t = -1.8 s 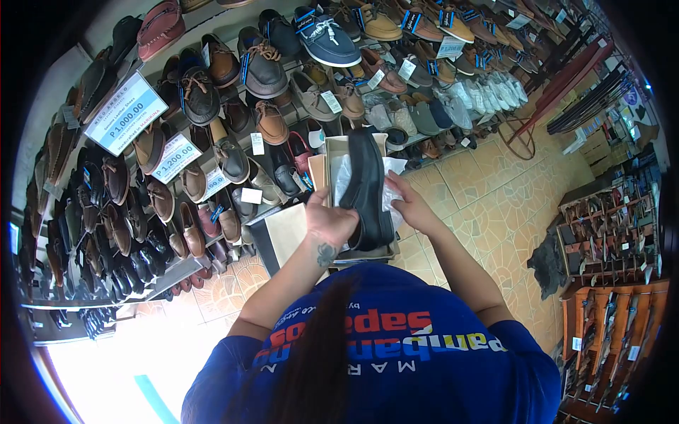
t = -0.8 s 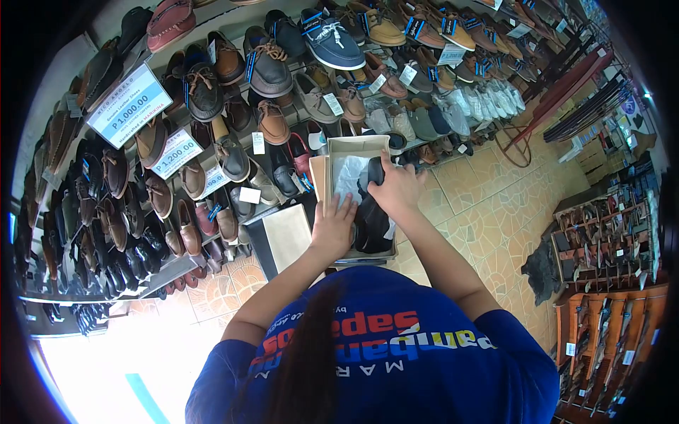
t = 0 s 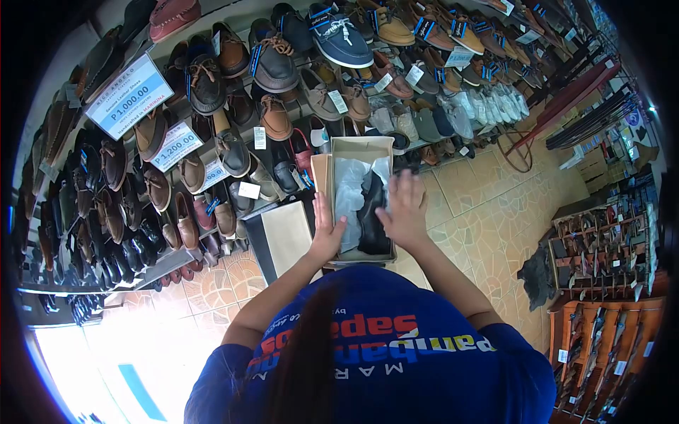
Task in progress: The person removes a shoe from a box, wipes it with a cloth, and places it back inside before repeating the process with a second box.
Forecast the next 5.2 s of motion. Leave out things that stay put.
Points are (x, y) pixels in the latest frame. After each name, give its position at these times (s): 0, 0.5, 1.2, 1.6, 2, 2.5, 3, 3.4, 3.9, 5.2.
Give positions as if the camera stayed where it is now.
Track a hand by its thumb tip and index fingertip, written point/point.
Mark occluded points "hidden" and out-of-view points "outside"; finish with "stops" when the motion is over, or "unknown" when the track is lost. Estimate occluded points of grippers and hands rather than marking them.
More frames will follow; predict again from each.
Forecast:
black leather shoe: (372, 212) (372, 212) (332, 204) (347, 210) hidden hidden hidden hidden hidden hidden
beige cardboard shoebox: (362, 199) (359, 201) (322, 186) (339, 196) (334, 214) (355, 211) stops
beige shoebox lid: hidden hidden (368, 213) (426, 191) (363, 202) (356, 184) (357, 202) (356, 201) (360, 203) (352, 204)
white tissue paper lining: (351, 196) (351, 196) (319, 192) (337, 200) hidden hidden hidden hidden hidden hidden
beige shoebox lid: (287, 234) (287, 234) (287, 234) (287, 234) (287, 234) (287, 234) (287, 234) (287, 234) (287, 234) (262, 228)
left hand: (346, 218)/(322, 193) (334, 214)/(331, 209) (280, 202)/(292, 200) (300, 208)/(310, 206) (319, 207)/(320, 198) (327, 190)/(316, 186) (330, 222)/(321, 220) (329, 227)/(339, 232) (344, 236)/(346, 237) (249, 250)/(259, 254)
right hand: (379, 209)/(401, 176) (380, 209)/(387, 184) (387, 221)/(392, 215) (435, 197)/(447, 182) (388, 202)/(401, 182) (382, 185)/(386, 180) (386, 217)/(386, 216) (388, 226)/(379, 227) (394, 227)/(386, 223) (380, 230)/(390, 217)

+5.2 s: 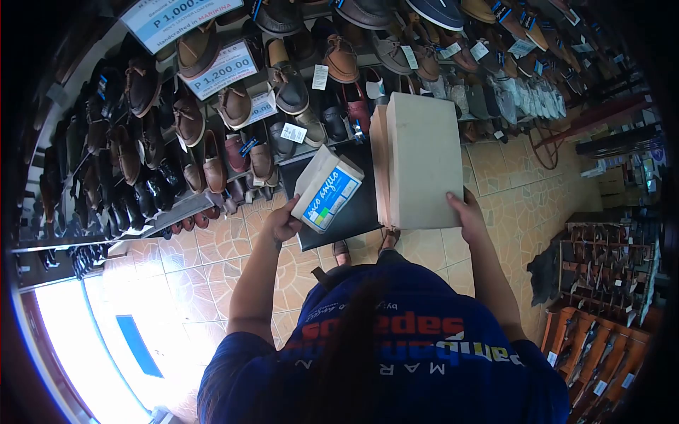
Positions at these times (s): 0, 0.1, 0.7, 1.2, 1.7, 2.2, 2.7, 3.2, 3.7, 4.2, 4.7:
shoebox with blue label: (329, 196) (331, 196) (415, 160) (417, 146) (437, 135) (434, 150) (463, 168) stops
beige shoebox lid: (316, 173) (320, 169) (431, 135) (509, 146) (476, 178) (406, 101) (406, 101) (406, 101) (406, 101) (406, 101) (481, 173)
white tissue paper sheet: hidden hidden hidden (419, 143) (439, 135) (445, 140) (524, 128) (515, 155) (495, 176) (472, 158) (447, 157)
left hand: (296, 196)/(306, 202) (296, 197)/(307, 202) (399, 183)/(398, 190) (402, 176)/(376, 153) (404, 180)/(391, 141) (424, 185)/(397, 153) (489, 149)/(478, 106) (484, 195)/(487, 179) (477, 178)/(487, 138) (468, 178)/(484, 139) (467, 175)/(477, 128)
right hand: (451, 192)/(458, 182) (445, 193)/(466, 169) (454, 212)/(466, 175) (509, 197)/(500, 186) (462, 199)/(454, 210) (438, 154)/(442, 140) (579, 161)/(574, 124) (547, 188)/(548, 150) (517, 199)/(516, 176) (486, 168)/(475, 153) (490, 181)/(500, 176)

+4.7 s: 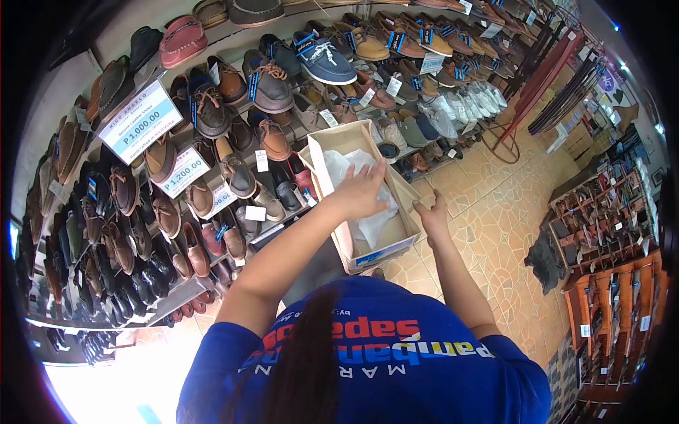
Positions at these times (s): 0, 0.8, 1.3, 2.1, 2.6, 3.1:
shoebox with blue label: (362, 195) (352, 192) (348, 208) (354, 214) (306, 221) (300, 271)
beige shoebox lid: (403, 197) (388, 133) (356, 194) (363, 189) (306, 208) (296, 261)
left hand: (383, 204)/(379, 162) (337, 207)/(313, 183) (321, 194)/(330, 196) (336, 195)/(338, 194) (281, 236)/(281, 223) (286, 276)/(280, 267)
right hand: (416, 201)/(429, 192) (413, 186)/(419, 169) (374, 260)/(365, 249) (399, 220)/(410, 203) (387, 220)/(397, 206) (394, 235)/(402, 239)

